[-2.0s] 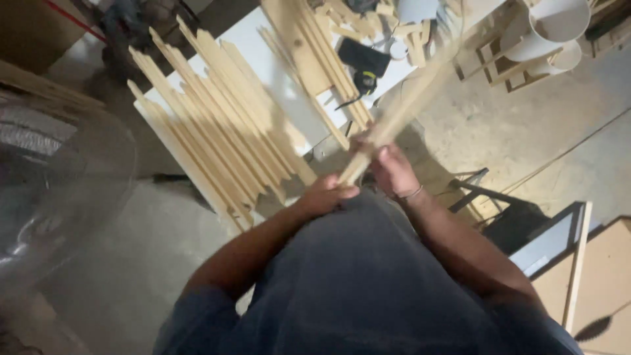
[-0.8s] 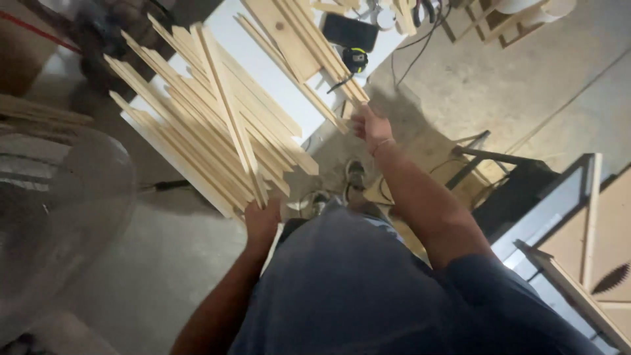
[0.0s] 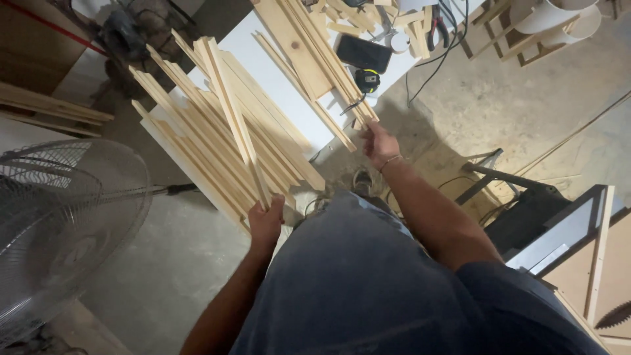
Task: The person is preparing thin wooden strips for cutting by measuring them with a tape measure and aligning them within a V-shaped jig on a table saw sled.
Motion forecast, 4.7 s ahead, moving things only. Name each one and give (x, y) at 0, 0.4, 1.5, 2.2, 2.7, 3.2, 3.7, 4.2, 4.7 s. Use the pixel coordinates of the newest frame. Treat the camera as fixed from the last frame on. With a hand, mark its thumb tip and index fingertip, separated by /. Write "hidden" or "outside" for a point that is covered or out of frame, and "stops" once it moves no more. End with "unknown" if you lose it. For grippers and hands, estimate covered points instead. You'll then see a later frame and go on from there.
thin wooden strip: hidden hidden hidden (317, 54) (306, 78) (427, 145) outside outside outside
thin wooden strip: hidden hidden hidden (328, 52) (305, 53) (428, 105) outside outside outside
left hand: (279, 196)/(281, 212) (275, 199)/(276, 211) (339, 154)/(337, 159) (349, 152)/(346, 154) (331, 159)/(327, 152) (426, 213)/(430, 208) (479, 339)/(478, 324) outside (609, 325)/(610, 315)
right hand: (369, 120)/(365, 129) (359, 130)/(360, 136) (353, 131)/(361, 125) (349, 128)/(357, 127) (352, 183)/(356, 176) (392, 271)/(403, 259) outside outside outside

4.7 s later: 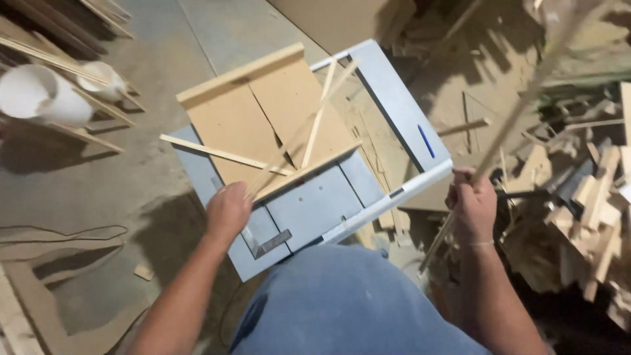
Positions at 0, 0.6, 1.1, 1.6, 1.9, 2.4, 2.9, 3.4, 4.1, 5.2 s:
thin wooden strip: (281, 155) (310, 145) (305, 153) (314, 177) (331, 196) (320, 209) (311, 203) (391, 238) (372, 251) (315, 249)
thin wooden strip: (503, 138) (405, 106) (371, 104) (387, 112) (390, 120) stops
left hand: (253, 198)/(245, 195) (291, 197)/(280, 197) (299, 203)/(288, 202) (303, 218)/(295, 220) (302, 231)/(300, 229) (218, 285)/(196, 293) (300, 275)/(287, 271) (273, 250)/(281, 249) (277, 256)/(279, 257) (345, 267)/(340, 250)
right hand: (458, 179)/(457, 173) (418, 150)/(426, 133) (387, 122)/(385, 108) (389, 110)/(401, 89) (369, 172)/(364, 150) (367, 220)/(364, 212) (394, 268)/(395, 266) (455, 317)/(456, 319) (431, 316)/(432, 317) (357, 248)/(350, 239)

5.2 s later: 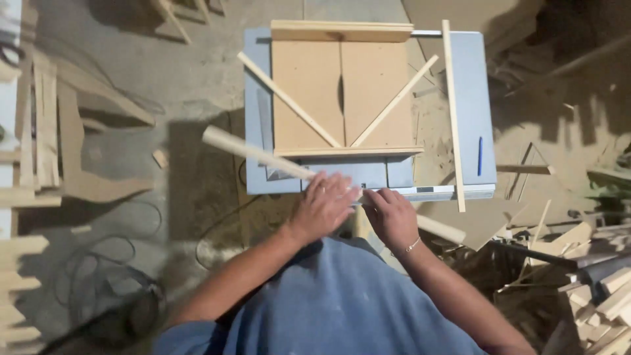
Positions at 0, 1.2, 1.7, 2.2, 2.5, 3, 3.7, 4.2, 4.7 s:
thin wooden strip: (330, 184) (258, 68) (255, 66) (276, 71) (276, 75) (284, 80) (289, 79) (287, 74) (290, 63)
table saw sled with V-shaped jig: (342, 91) (342, 91) (342, 91) (342, 91) (342, 91) (344, 88) (344, 84) (343, 79) (344, 68)
left hand: (351, 213)/(356, 194) (284, 96)/(266, 85) (327, 125)/(325, 125) (324, 116)/(321, 116) (326, 123)/(324, 120) (328, 126)/(327, 117) (327, 119)/(326, 112) (327, 113)/(325, 107) (325, 100)/(327, 93)
right hand: (369, 207)/(367, 194) (357, 134)/(357, 132) (348, 137)/(349, 138) (348, 135)/(350, 135) (368, 129)/(373, 129) (388, 147)/(387, 135) (386, 134)/(382, 125) (374, 126)/(371, 124) (375, 110)/(373, 110)

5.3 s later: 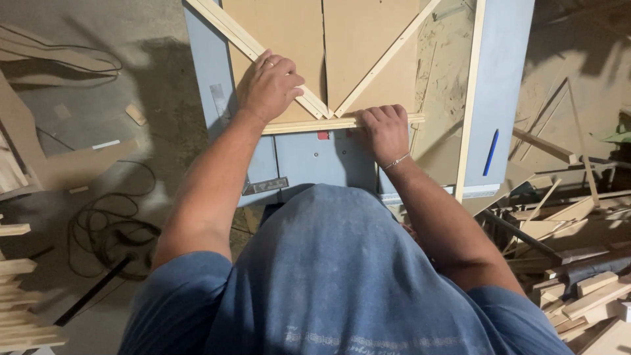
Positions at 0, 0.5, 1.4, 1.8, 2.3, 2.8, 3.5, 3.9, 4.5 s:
thin wooden strip: (246, 41) (246, 29) (235, 91) (174, 170) (205, 208) (227, 207) (291, 193) stops
thin wooden strip: (470, 89) (470, 89) (470, 89) (470, 89) (470, 89) (470, 89) (468, 106) (479, 120) (447, 91)
table saw sled with V-shaped jig: (324, 42) (323, 32) (322, 85) stops
left hand: (301, 93)/(302, 85) (300, 80)/(301, 74) (299, 158)/(292, 157) (290, 200)/(285, 198) (300, 218)/(297, 208) (323, 207)/(315, 209) (394, 197)/(397, 185) (358, 199)/(365, 188) (331, 199)/(328, 192)
right hand: (362, 119)/(360, 119) (356, 111)/(358, 108) (331, 170)/(338, 162) (320, 180)/(322, 171) (332, 167)/(339, 160) (332, 163)/(337, 158) (462, 150)/(479, 136) (486, 144)/(488, 139) (449, 110)/(446, 118)

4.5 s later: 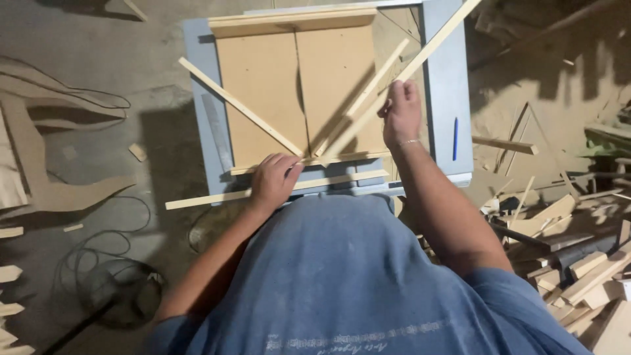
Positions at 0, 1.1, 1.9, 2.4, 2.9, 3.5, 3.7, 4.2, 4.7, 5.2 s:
thin wooden strip: (399, 81) (373, 89) (368, 98) (370, 101) (369, 92) (361, 74) (359, 70) (360, 57) (366, 81) (373, 98)
table saw sled with V-shaped jig: (300, 91) (300, 91) (301, 90) (303, 91) (302, 83) (300, 65) (300, 62) (298, 52) (299, 72) (300, 95)
left hand: (303, 165)/(301, 160) (309, 147)/(309, 148) (279, 167)/(268, 162) (279, 162)/(268, 159) (280, 156)/(267, 147) (278, 132)/(263, 123) (277, 130)/(263, 119) (276, 119)/(260, 110) (278, 153)/(264, 147) (305, 159)/(300, 157)
right hand: (396, 81)/(395, 90) (337, 120)/(337, 114) (334, 116)/(333, 113) (335, 119)/(337, 116) (336, 107)/(329, 99) (336, 79)/(328, 75) (335, 74)/(329, 72) (336, 66)/(327, 60) (336, 108)/(331, 97) (333, 130)/(331, 128)

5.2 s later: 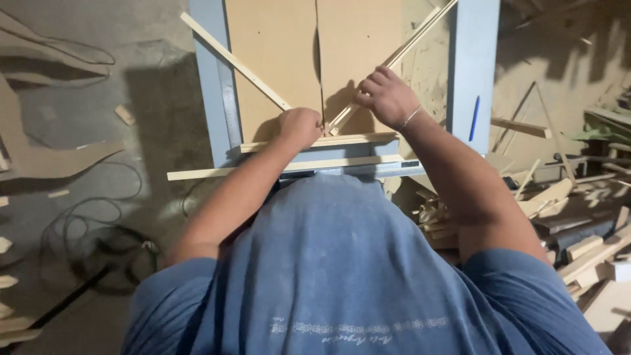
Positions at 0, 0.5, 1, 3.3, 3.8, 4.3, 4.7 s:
thin wooden strip: (394, 65) (525, 102) outside hidden (268, 159) (281, 157) (281, 157)
thin wooden strip: hidden hidden hidden outside outside (294, 49) (237, 57)
thin wooden strip: hidden hidden hidden outside outside (305, 48) (323, 62)
left hand: (322, 131)/(317, 128) (324, 128)/(316, 123) (331, 127)/(324, 123) outside (81, 171)/(94, 180) (258, 156)/(244, 166) (319, 131)/(317, 132)
right hand: (358, 100)/(357, 97) (530, 114)/(541, 109) outside unknown

